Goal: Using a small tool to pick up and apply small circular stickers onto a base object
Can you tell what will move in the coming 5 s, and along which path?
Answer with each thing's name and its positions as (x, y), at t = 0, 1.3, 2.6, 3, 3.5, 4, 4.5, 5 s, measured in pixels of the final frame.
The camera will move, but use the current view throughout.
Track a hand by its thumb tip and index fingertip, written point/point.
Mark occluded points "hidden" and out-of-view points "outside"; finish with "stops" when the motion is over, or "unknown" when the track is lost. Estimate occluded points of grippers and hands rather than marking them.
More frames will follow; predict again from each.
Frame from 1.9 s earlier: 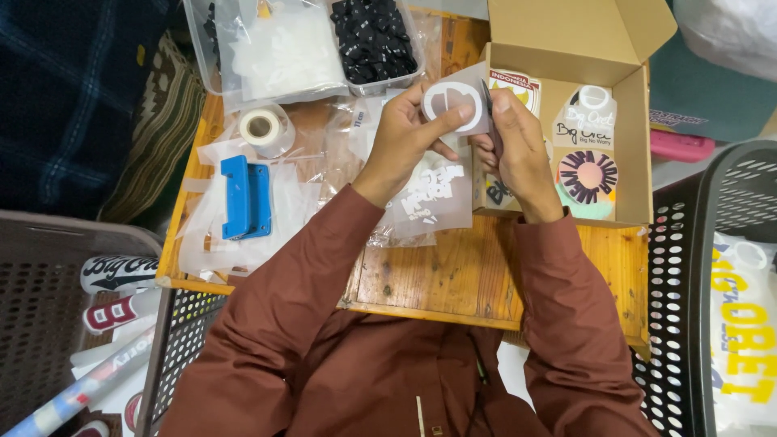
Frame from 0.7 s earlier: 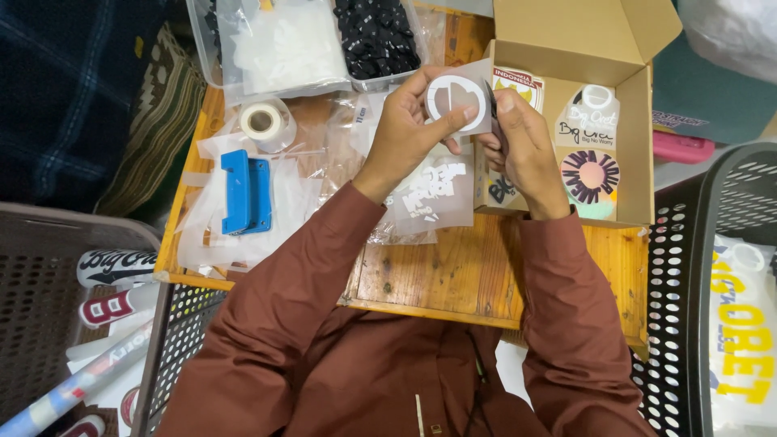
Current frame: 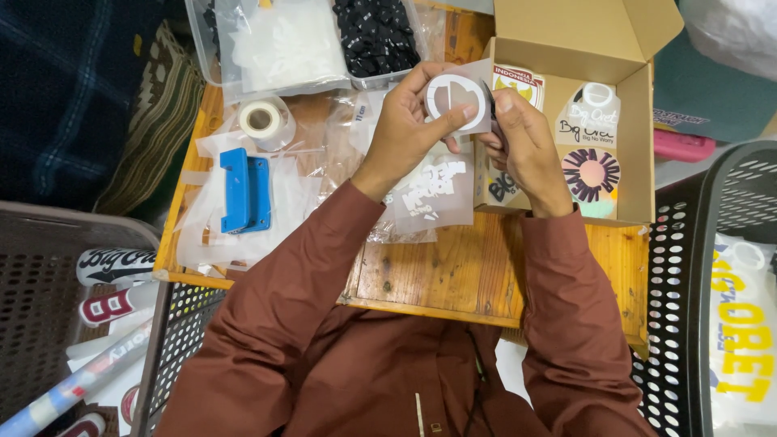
white ring sticker on translucent film: (458, 103) (465, 113) (464, 123) (465, 124) (464, 127) (466, 126) (466, 134) (465, 135)
small black thread snips: (495, 118) (499, 125) (499, 131) stops
left hand: (475, 110)/(464, 80) (480, 126)/(468, 87) (479, 123)/(479, 124) (479, 125)/(478, 125) (476, 131)/(478, 126) (474, 117)/(475, 118) (471, 128)/(472, 129) (470, 129)/(472, 129)
right hand: (501, 97)/(486, 118) (504, 102)/(506, 133) (504, 104)/(497, 139) (502, 106)/(493, 137) (499, 108)/(486, 134) (501, 107)/(488, 134) (498, 115)/(486, 138) (500, 113)/(487, 136)

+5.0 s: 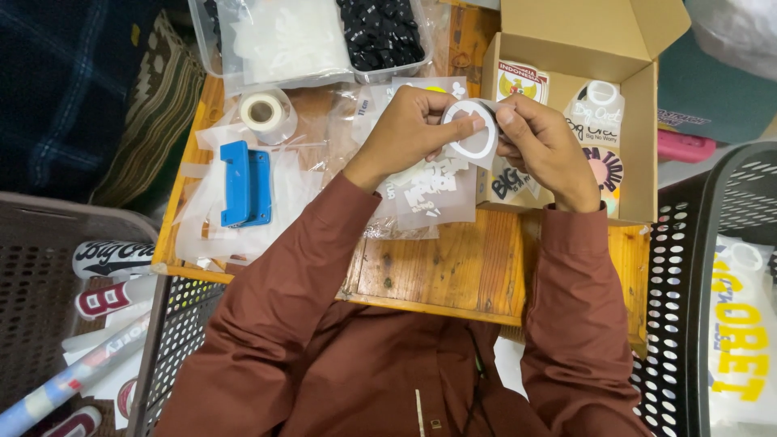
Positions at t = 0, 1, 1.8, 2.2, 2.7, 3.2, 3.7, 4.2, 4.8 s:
white ring sticker on translucent film: (470, 131) (476, 133) (476, 138) (477, 126) (481, 129) (481, 134) (480, 135) (455, 94) (414, 52)
small black thread snips: (501, 131) (506, 130) (504, 131) (507, 120) (510, 121) (510, 122) (513, 117) (491, 118) (454, 141)
left hand: (475, 125)/(477, 124) (486, 126)/(483, 127) (485, 130)/(484, 133) (482, 112)/(480, 116) (486, 118)/(482, 120) (485, 123)/(483, 124) (485, 122)/(482, 124) (458, 83)/(452, 95) (408, 36)/(406, 51)
right hand: (505, 109)/(491, 132) (507, 104)/(485, 105) (507, 109)/(485, 123) (516, 104)/(492, 115) (517, 101)/(493, 115) (515, 105)/(493, 118) (521, 100)/(498, 114) (495, 106)/(482, 131) (461, 127)/(463, 82)

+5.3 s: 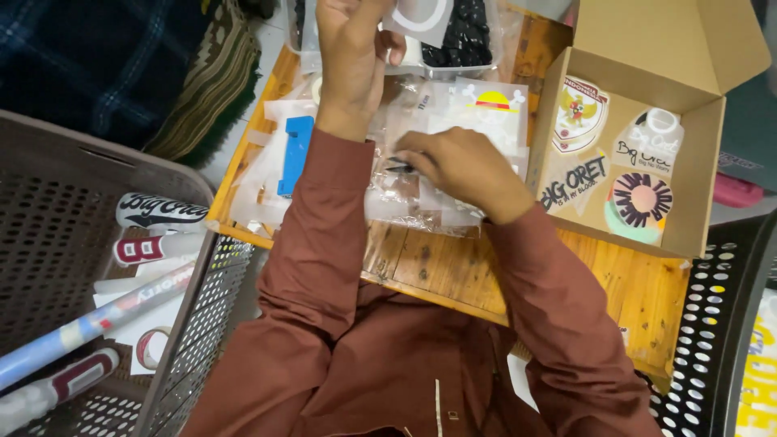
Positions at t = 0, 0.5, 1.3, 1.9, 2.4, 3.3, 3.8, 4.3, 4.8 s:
white ring sticker on translucent film: (419, 12) (471, 28) (542, 135) (541, 128) (546, 127) stops
small black thread snips: (404, 166) (490, 142) (572, 139) stops
left hand: outside (470, 8)/(461, 28) (555, 120)/(536, 133) (553, 110)/(529, 131) (554, 111)/(535, 128) (549, 104)/(535, 117) (551, 106)/(536, 120) stops
right hand: (401, 156)/(399, 152) (465, 148)/(468, 146) (582, 122)/(551, 126) (581, 122)/(546, 117) (588, 121)/(553, 123) (584, 120)/(561, 147) (583, 120)/(557, 141) (583, 119)/(564, 149) (583, 120)/(554, 132)

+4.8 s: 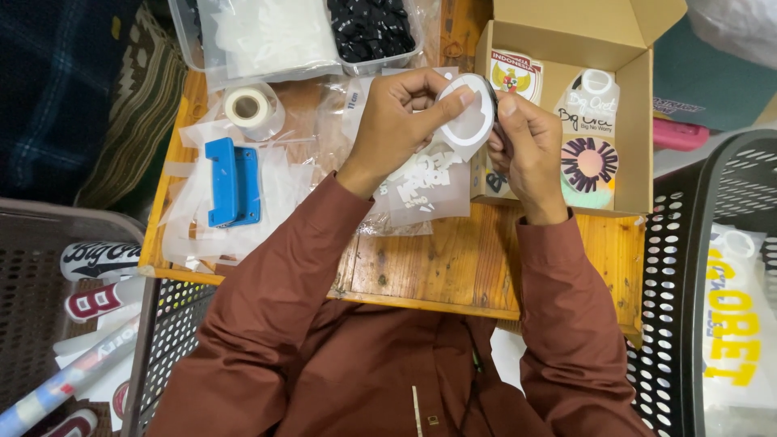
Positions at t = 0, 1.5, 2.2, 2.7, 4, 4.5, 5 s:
white ring sticker on translucent film: (465, 110) (464, 115) (463, 124) (461, 125) (461, 127) stops
left hand: (471, 95)/(459, 112) (468, 99)/(456, 116) (473, 108)/(455, 126) (472, 107)/(452, 127) (473, 111)/(452, 129) (474, 112)/(452, 129) (475, 117)/(453, 132)
right hand: (505, 102)/(482, 117) (508, 105)/(480, 104) (501, 108)/(473, 107) (499, 108)/(484, 135) (499, 109)/(497, 147) (499, 110)/(491, 144) (498, 110)/(486, 140)

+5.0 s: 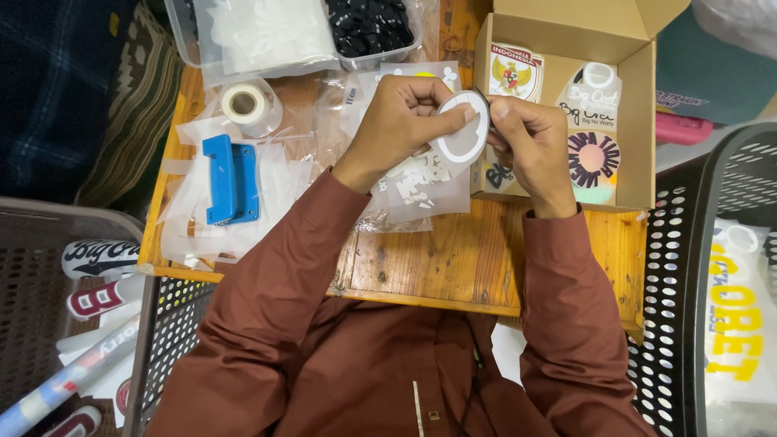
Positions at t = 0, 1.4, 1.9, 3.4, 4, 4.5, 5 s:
white ring sticker on translucent film: (461, 127) (460, 130) (460, 132) (472, 99) (460, 115) (449, 89) (461, 101)
small black thread snips: (492, 124) (494, 126) (494, 127) (529, 96) (519, 97) (497, 103) (500, 113)
left hand: (474, 112)/(452, 127) (474, 115)/(450, 128) (473, 116)/(451, 130) (462, 90)/(464, 97) (477, 121)/(472, 116) (459, 88)/(441, 90) (471, 97)/(453, 103)
right hand: (497, 104)/(486, 136) (500, 108)/(480, 115) (499, 108)/(481, 117) (504, 96)/(505, 111) (494, 99)/(492, 104) (507, 91)/(488, 106) (509, 93)/(487, 103)

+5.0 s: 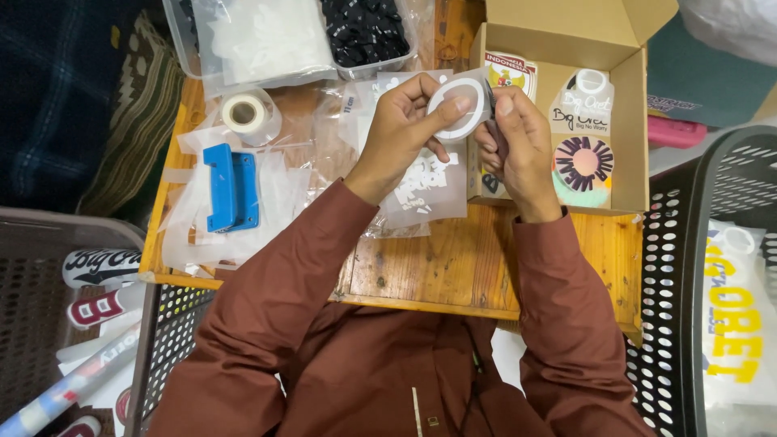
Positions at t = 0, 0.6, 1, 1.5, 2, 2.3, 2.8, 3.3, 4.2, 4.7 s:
white ring sticker on translucent film: (456, 108) (459, 111) (459, 112) (459, 115) (460, 119) (459, 121) (461, 127) (460, 131) (459, 134) (457, 138)
left hand: (465, 104)/(448, 110) (467, 108)/(452, 113) (467, 107)/(452, 114) (467, 111)/(451, 119) (469, 116)/(463, 120) (469, 117)/(464, 121) (470, 123)/(458, 129) (471, 126)/(462, 130) (471, 121)/(463, 133) (472, 127)/(461, 137)
right hand: (502, 100)/(482, 110) (504, 101)/(491, 111) (502, 103)/(489, 113) (502, 103)/(489, 112) (503, 107)/(491, 114) (506, 110)/(492, 118) (505, 111)/(495, 127) (505, 111)/(492, 131) (504, 116)/(496, 138) (501, 124)/(489, 124)

